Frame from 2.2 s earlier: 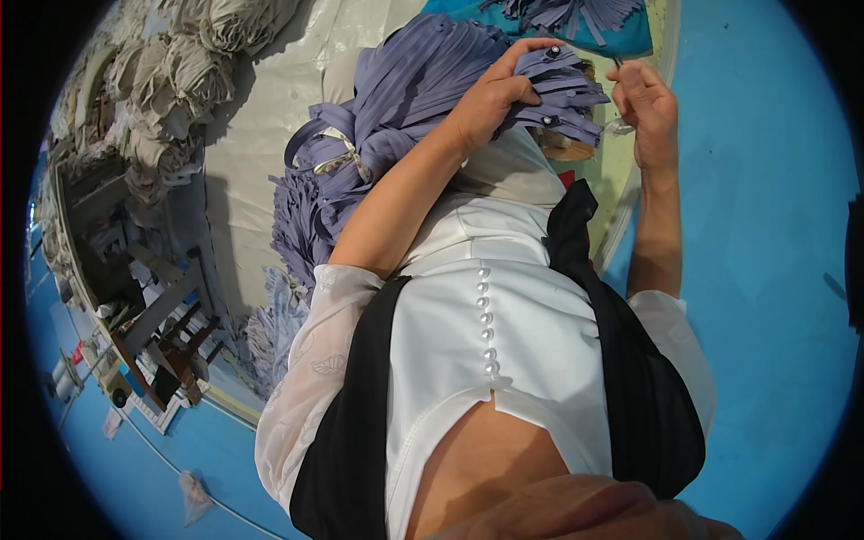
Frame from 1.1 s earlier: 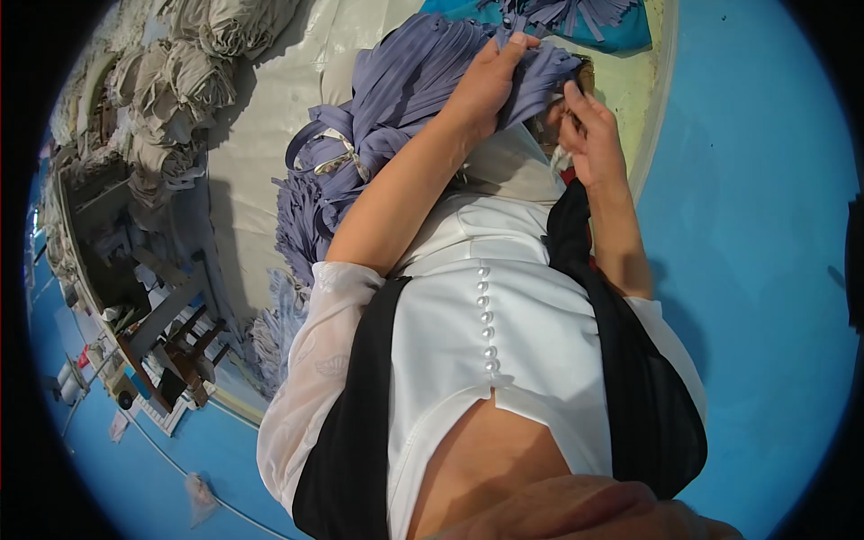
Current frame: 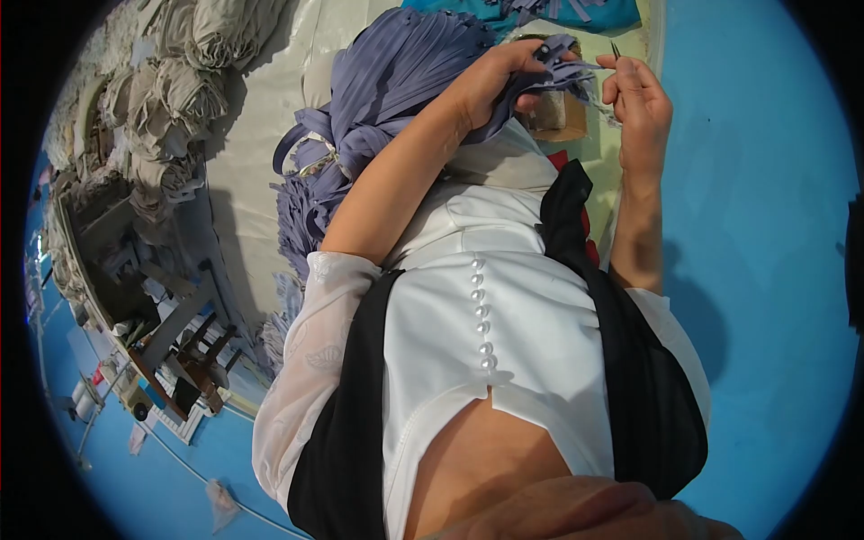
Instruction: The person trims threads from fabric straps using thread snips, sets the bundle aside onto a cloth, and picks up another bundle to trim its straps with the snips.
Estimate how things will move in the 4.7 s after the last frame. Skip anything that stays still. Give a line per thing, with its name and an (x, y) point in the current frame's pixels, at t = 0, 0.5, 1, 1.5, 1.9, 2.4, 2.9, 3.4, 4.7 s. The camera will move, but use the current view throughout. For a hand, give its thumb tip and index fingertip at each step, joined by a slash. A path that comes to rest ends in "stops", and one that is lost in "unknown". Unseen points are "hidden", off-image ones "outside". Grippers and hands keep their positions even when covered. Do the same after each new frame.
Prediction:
black thread snips: (620, 59) (585, 57) (594, 73) (584, 83) (586, 85) (586, 86) (594, 83) (586, 78) (607, 77)
bundle of purple fabric straps: (551, 72) (534, 71) (539, 61) (535, 55) (535, 54) (533, 56) (532, 55) (531, 52) (547, 61)
left hand: (542, 71)/(574, 61) (535, 51)/(558, 69) (558, 80)/(549, 75) (550, 70)/(539, 60) (546, 70)/(529, 51) (537, 63)/(526, 52) (544, 71)/(529, 54) (548, 70)/(530, 51) (542, 87)/(555, 39)
right hand: (619, 64)/(601, 61) (566, 61)/(564, 63) (580, 67)/(577, 56) (567, 79)/(586, 74) (564, 77)/(583, 74) (567, 77)/(583, 74) (563, 74)/(569, 68) (565, 75)/(583, 72) (587, 68)/(604, 61)

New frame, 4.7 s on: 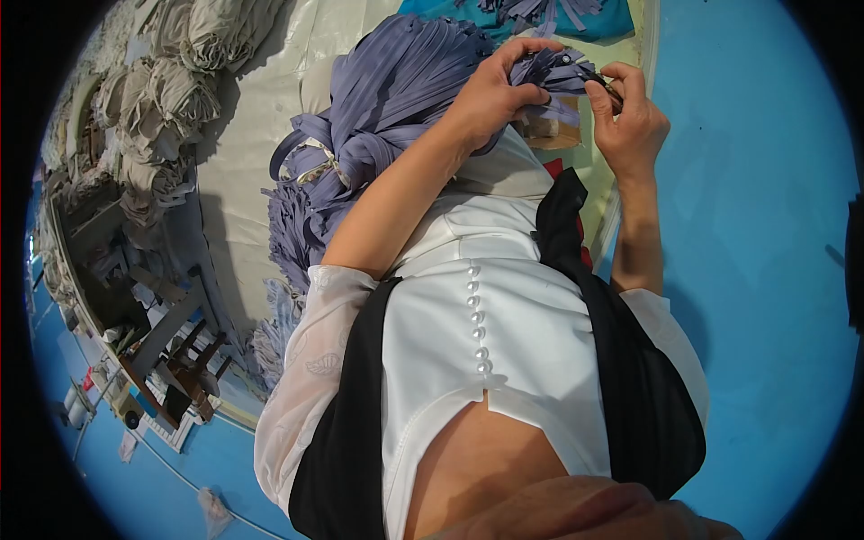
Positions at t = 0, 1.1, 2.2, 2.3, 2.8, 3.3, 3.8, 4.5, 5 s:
black thread snips: (609, 90) (617, 81) (648, 62) (640, 65) (616, 75) (612, 78) (592, 86) (589, 95) (581, 96)
bundle of purple fabric straps: (551, 73) (564, 92) (552, 82) (554, 75) (550, 79) (540, 74) (527, 73) (529, 77) (526, 85)
left hand: (546, 99)/(559, 52) (552, 122)/(573, 69) (545, 108)/(552, 50) (549, 106)/(550, 51) (531, 94)/(543, 48) (538, 76)/(537, 65) (546, 73)/(537, 73) (527, 70)/(538, 75) (523, 74)/(526, 81)
right hand: (589, 81)/(606, 75) (595, 70)/(611, 63) (628, 56)/(618, 53) (622, 59)/(609, 56) (603, 73)/(593, 77) (597, 83)/(590, 83) (577, 82)/(582, 70) (578, 99)/(598, 88) (562, 94)/(582, 82)

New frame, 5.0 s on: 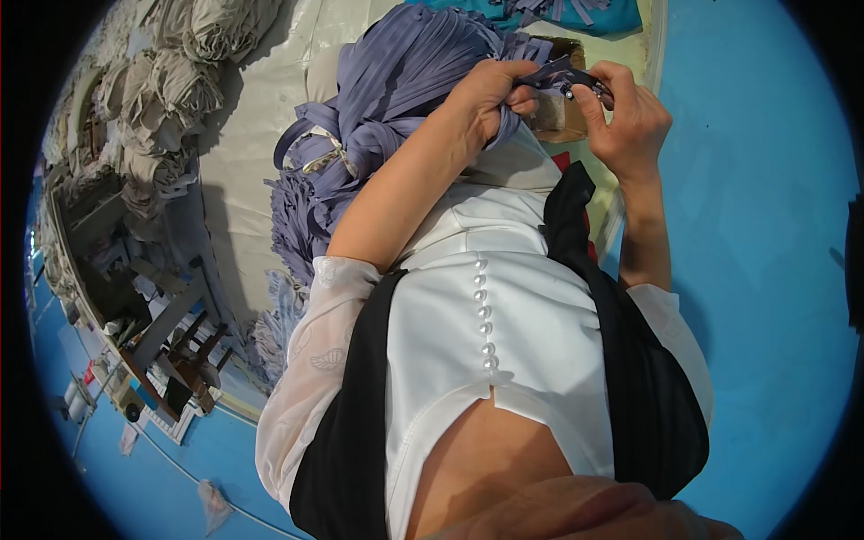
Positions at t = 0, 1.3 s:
right hand: (575, 85)/(596, 74) (587, 90)/(572, 91)

